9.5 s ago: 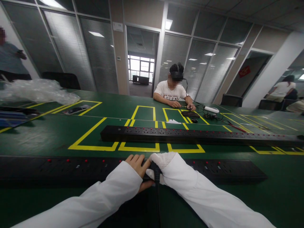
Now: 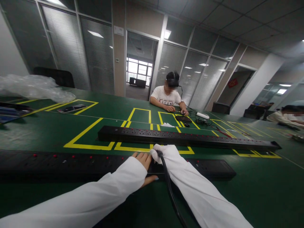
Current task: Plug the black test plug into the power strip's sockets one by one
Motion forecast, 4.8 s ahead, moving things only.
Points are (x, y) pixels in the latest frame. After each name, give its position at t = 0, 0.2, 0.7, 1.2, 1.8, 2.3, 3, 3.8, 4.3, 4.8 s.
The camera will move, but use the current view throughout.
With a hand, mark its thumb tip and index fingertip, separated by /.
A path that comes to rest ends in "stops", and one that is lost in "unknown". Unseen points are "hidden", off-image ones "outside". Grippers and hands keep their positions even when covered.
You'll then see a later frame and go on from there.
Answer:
black test plug with cable: (160, 155) (157, 160) (144, 169) (142, 170) (142, 170) (143, 169) (143, 167) stops
long black power strip with red lights: (99, 166) (98, 166) (95, 168) (93, 168) stops
left hand: (155, 176)/(151, 158) (155, 175)/(149, 160) (143, 179)/(140, 162) (134, 177)/(140, 156) (138, 180)/(140, 156) (133, 177)/(140, 156) (138, 177)/(140, 157) (142, 178)/(140, 158) (140, 180)/(140, 159) (139, 180)/(140, 158)
right hand: (152, 150)/(156, 153) (150, 154)/(154, 155) (135, 163)/(143, 159) (140, 170)/(141, 160) (141, 171)/(141, 160) (141, 173)/(140, 162) (140, 170)/(142, 161) unknown

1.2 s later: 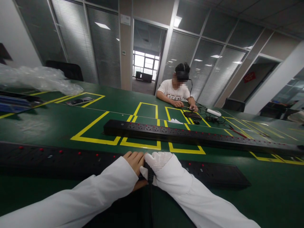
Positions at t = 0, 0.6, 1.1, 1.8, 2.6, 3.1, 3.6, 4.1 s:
left hand: (140, 177)/(147, 154) (144, 181)/(147, 154) (139, 177)/(147, 154) (144, 177)/(146, 155) (148, 179)/(147, 157) stops

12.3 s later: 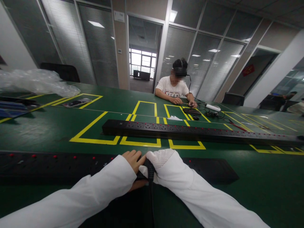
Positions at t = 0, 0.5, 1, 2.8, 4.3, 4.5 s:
black test plug with cable: (150, 166) (152, 164) (155, 158) (154, 161) stops
left hand: (144, 173)/(147, 156) (145, 177)/(148, 153) (147, 179)/(148, 154) stops

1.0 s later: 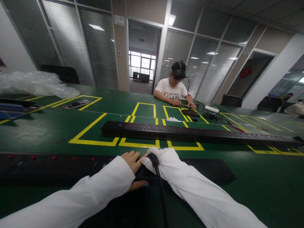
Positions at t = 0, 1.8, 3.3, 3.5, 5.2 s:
right hand: (144, 160)/(149, 154) (143, 161)/(148, 155) (142, 163)/(148, 156) (142, 163)/(148, 156) (149, 154)/(149, 152)

